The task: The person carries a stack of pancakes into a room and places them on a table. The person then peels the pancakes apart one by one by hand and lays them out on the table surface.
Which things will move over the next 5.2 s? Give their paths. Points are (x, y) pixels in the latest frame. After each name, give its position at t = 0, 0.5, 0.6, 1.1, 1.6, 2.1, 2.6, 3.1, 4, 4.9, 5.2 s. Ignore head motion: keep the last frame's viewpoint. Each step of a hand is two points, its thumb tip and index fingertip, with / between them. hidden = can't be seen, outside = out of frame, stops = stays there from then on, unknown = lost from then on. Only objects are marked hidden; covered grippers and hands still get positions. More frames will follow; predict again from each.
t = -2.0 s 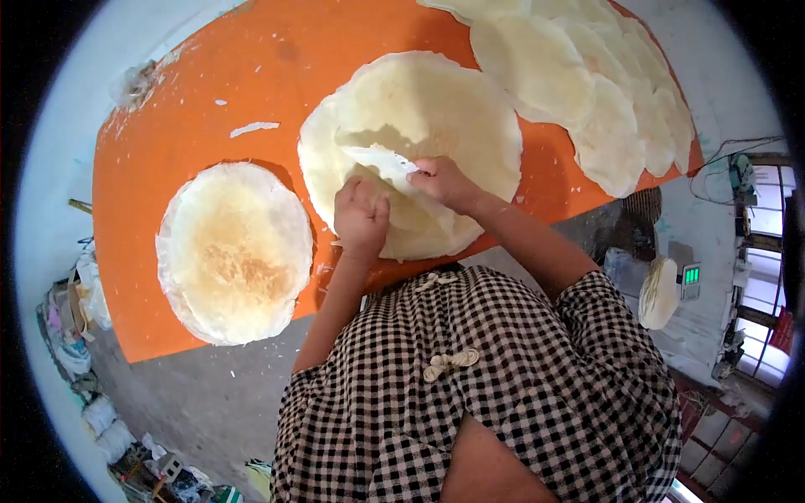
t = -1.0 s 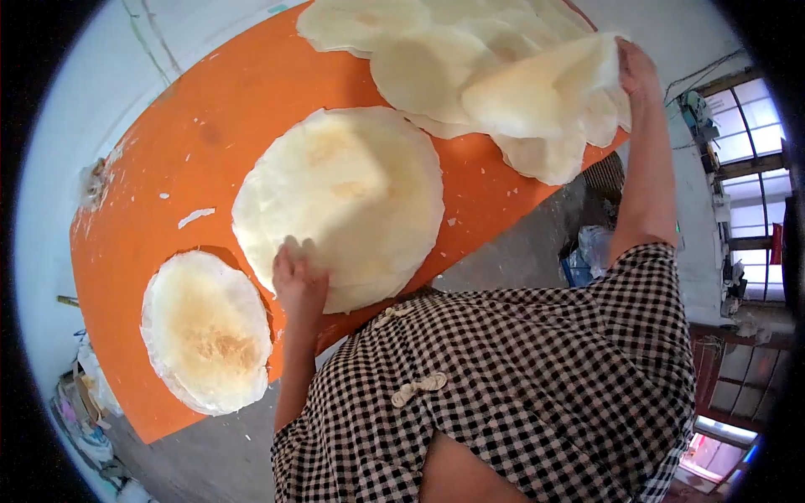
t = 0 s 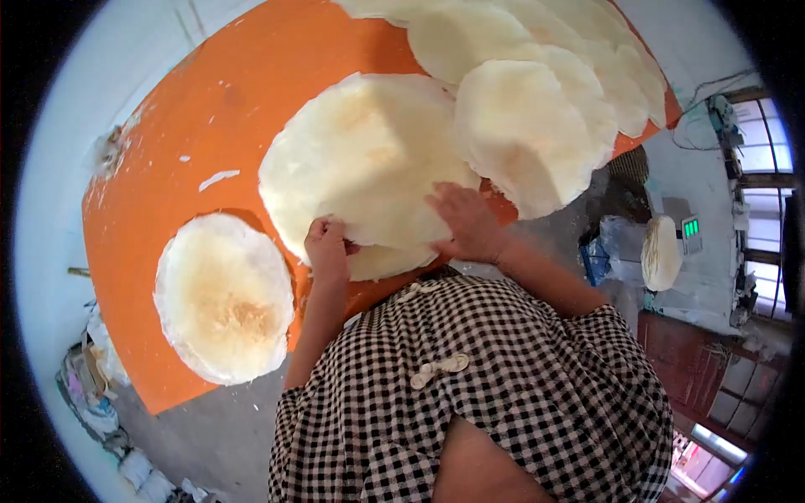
stack of thin pancakes: (362, 179) (362, 179) (362, 179) (362, 179) (362, 179) (362, 179) (362, 179) (362, 179) (362, 179) (407, 166) (396, 172)
thin pale pancake: (375, 161) (418, 146) (422, 149) (426, 69) (402, 157) (394, 163) (401, 159) (483, 80) outside (480, 32) (480, 32)
torn browned pancake: hidden hidden hidden hidden hidden hidden hidden (390, 174) (390, 174) (405, 162) (393, 168)
left hand: (339, 220)/(342, 217) (346, 231)/(345, 232) (348, 228)/(349, 231) (348, 226)/(342, 226) (333, 220)/(333, 222) (329, 215)/(332, 215) (369, 219)/(355, 201) (368, 232)/(349, 204) (323, 241)/(313, 241) (328, 213)/(334, 210) (331, 201)/(339, 196)
right hand: (439, 233)/(433, 195) (426, 181)/(428, 178) (423, 190)/(419, 185) (392, 119)/(391, 116) (489, 145)/(483, 142) (395, 218)/(399, 171) (379, 203)/(376, 184) (561, 55)/(563, 53) outside (488, 90)/(493, 84) (459, 98)/(468, 79)

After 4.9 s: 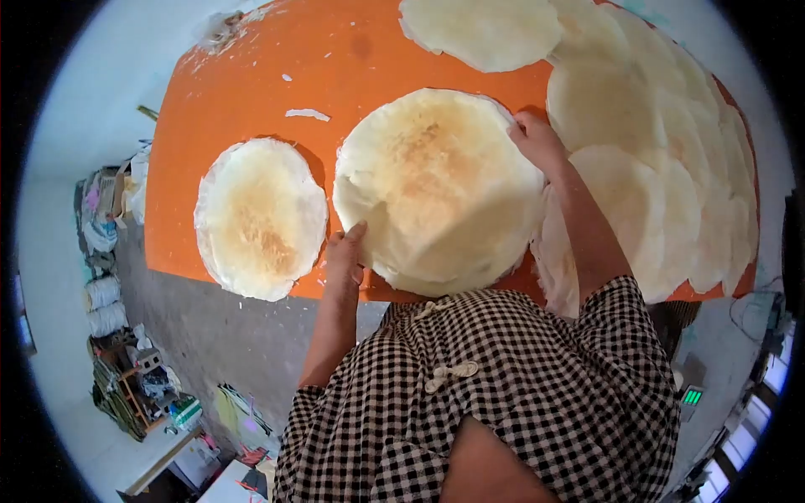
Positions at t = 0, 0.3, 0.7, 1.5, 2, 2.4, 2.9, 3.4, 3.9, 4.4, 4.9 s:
stack of thin pancakes: (438, 191) (429, 195) (391, 193) (410, 200) (410, 198) (415, 197) (408, 205) (419, 204) (410, 210) (414, 193) (410, 197)
torn browned pancake: (438, 186) (428, 190) (391, 190) (411, 192) (409, 178) (420, 183) (419, 144) (299, 106) (263, 203) stops
thin pale pancake: hidden hidden hidden hidden hidden hidden hidden (387, 203) (341, 225) (416, 188) (439, 162)
left hand: (360, 225)/(364, 224) (366, 213)/(373, 211) (347, 198)/(349, 187) (355, 239)/(357, 219) (355, 232)/(359, 217) (359, 230)/(363, 223) (360, 234)/(369, 230) (372, 232)/(377, 226) (379, 227)/(375, 220) (352, 213)/(370, 207) (363, 218)/(365, 215)
right hand: (512, 130)/(517, 125) (487, 136)/(496, 119) (425, 185)/(427, 157) (385, 237)/(381, 216) (407, 187)/(405, 185) (396, 228)/(395, 221) (440, 112)/(432, 116) (333, 12)/(321, 15) (380, 246)/(386, 203) (401, 210)/(394, 205) (420, 170)/(414, 172)

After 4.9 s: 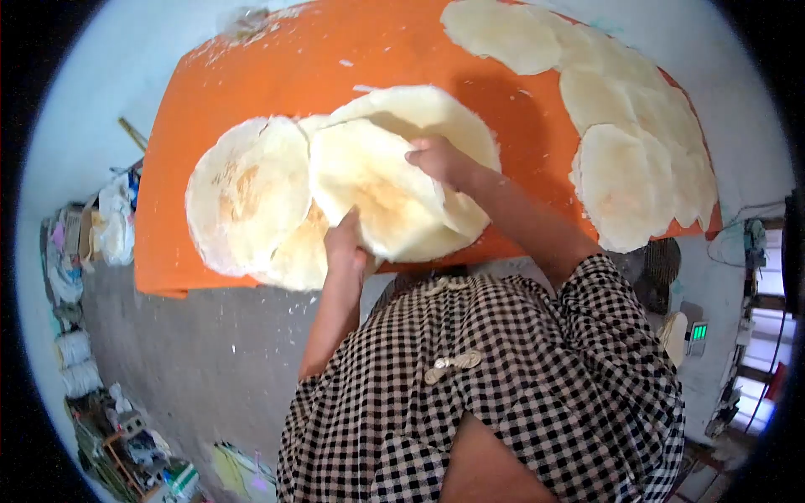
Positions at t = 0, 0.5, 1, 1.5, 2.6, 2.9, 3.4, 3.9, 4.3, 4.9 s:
stack of thin pancakes: (402, 179) (381, 188) (376, 192) (400, 189) (408, 177) (410, 177) (408, 176) (410, 178) (397, 180) (403, 180)
thin pale pancake: (409, 153) (507, 33) (529, 111) stops
thin pale pancake: hidden (380, 185) (376, 187) (405, 180) (410, 169) (413, 170) (411, 166) (416, 156) (485, 125) (534, 55)
left hand: (354, 205)/(358, 201) (328, 232)/(337, 226) (320, 237)/(330, 224) (361, 230)/(363, 216) (366, 213)/(369, 197) (361, 211)/(367, 197) (364, 206)/(362, 200) (367, 203)/(363, 198) (355, 216)/(357, 213) (339, 218)/(339, 210)
right hand: (409, 150)/(404, 152) (586, 31)/(584, 30) (438, 179)/(441, 150) (387, 246)/(375, 204) (385, 210)/(376, 186) (385, 206)/(376, 196) (390, 197)/(379, 200) (402, 162)/(400, 159) (548, 97)/(542, 94) outside

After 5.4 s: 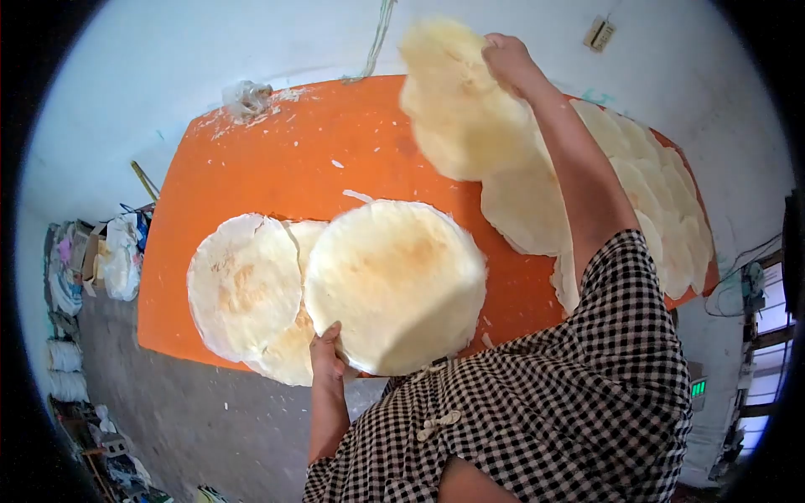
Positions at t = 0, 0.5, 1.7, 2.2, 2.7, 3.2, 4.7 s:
stack of thin pancakes: (395, 287) (384, 287) (391, 282) (383, 281) (388, 277) (389, 277) (373, 283)
thin pale pancake: (463, 103) (436, 168) stops
thin pale pancake: (395, 283) (365, 268) (405, 207) (465, 206) (454, 193) stops
thin pale pancake: hidden hidden hidden (379, 281) (381, 277) (384, 278) (408, 208)
left hand: (338, 324)/(335, 318) (333, 320)/(337, 311) (346, 312)/(352, 305) (338, 319)/(341, 311) (348, 316)/(355, 302) (364, 317)/(360, 306) (341, 326)/(342, 317)
right hand: (485, 52)/(476, 49) (382, 317)/(373, 307) (440, 161)/(443, 162) (418, 165)/(421, 161) (376, 320)/(380, 311) (388, 326)/(379, 306) (420, 156)/(419, 156)

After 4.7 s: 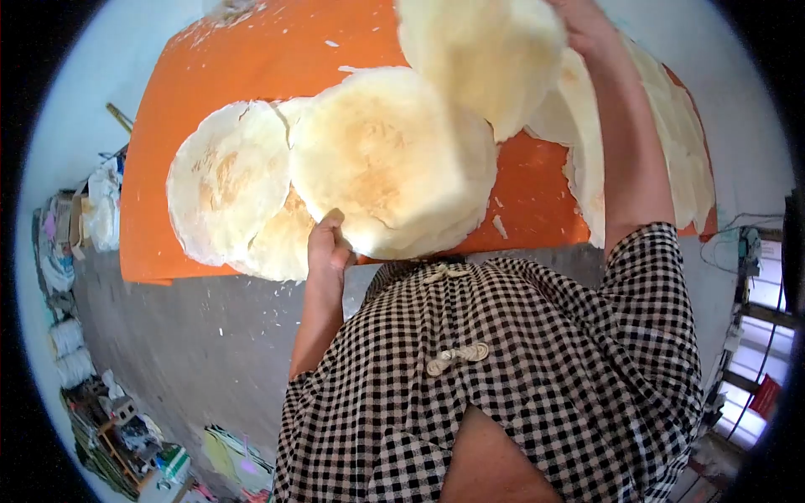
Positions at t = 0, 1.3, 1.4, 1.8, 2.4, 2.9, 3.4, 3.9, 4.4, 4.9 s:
stack of thin pancakes: (390, 163) (419, 151) (411, 153) (399, 171) (410, 155) (413, 155) (408, 156) (379, 153) (378, 155) (407, 149)
thin pale pancake: (481, 57) (565, 148) stops
thin pale pancake: (390, 160) (431, 140) (416, 141) (409, 115) (408, 152) (410, 153) (412, 132) (489, 85) (561, 112) outside
thin pale pancake: hidden hidden hidden hidden hidden hidden hidden hidden (378, 150) (407, 145)
left hand: (340, 214)/(343, 203) (375, 201)/(374, 178) (369, 205)/(368, 182) (364, 208)/(363, 182) (371, 204)/(368, 184) (374, 206)/(372, 188) (361, 189)/(365, 176) (318, 169)/(324, 167) (307, 183)/(309, 174) (325, 179)/(321, 169)
right hand: (494, 13)/(488, 16) (409, 179)/(402, 159) (403, 159)/(398, 156) (410, 145)/(411, 141) (389, 214)/(396, 201) (390, 208)/(395, 203) (411, 170)/(414, 172) (544, 83)/(533, 78) (606, 70)/(598, 62) unknown

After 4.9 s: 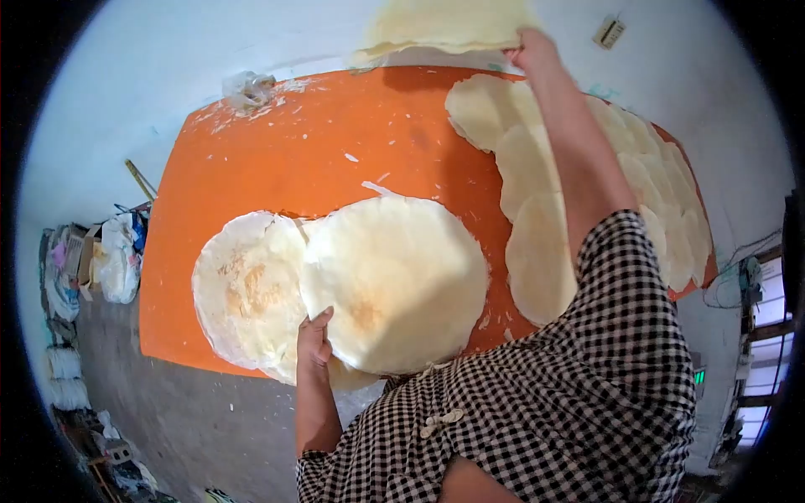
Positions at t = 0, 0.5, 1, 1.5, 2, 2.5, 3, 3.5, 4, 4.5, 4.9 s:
stack of thin pancakes: (394, 284) (375, 313) (379, 301) (381, 299) (377, 301) (380, 301) (390, 297) (376, 291) (377, 294) (368, 300) (388, 293)
thin pale pancake: (447, 25) (355, 204) stops
thin pale pancake: (394, 280) (365, 320) (365, 308) (370, 306) (365, 308) (373, 295) (376, 292) (435, 221) (483, 96) (452, 183) (462, 211)
left hand: (331, 309)/(328, 298) (314, 344)/(323, 329) (332, 327)/(332, 307) (338, 323)/(337, 308) (343, 330)/(337, 315) (337, 336)/(337, 327) (361, 308)/(360, 301) (327, 314)/(324, 311) (319, 322)/(317, 318) (311, 330)/(310, 325) (347, 320)/(350, 315)
right hand: (516, 12)/(510, 13) (367, 292)/(370, 274) (356, 322)/(344, 310) (356, 324)/(356, 322) (359, 329)/(356, 330) (389, 302)/(385, 303) (367, 278)/(367, 251) (457, 155)/(460, 158) (529, 95)/(533, 88) (494, 227)/(507, 214) (379, 336)/(376, 316)

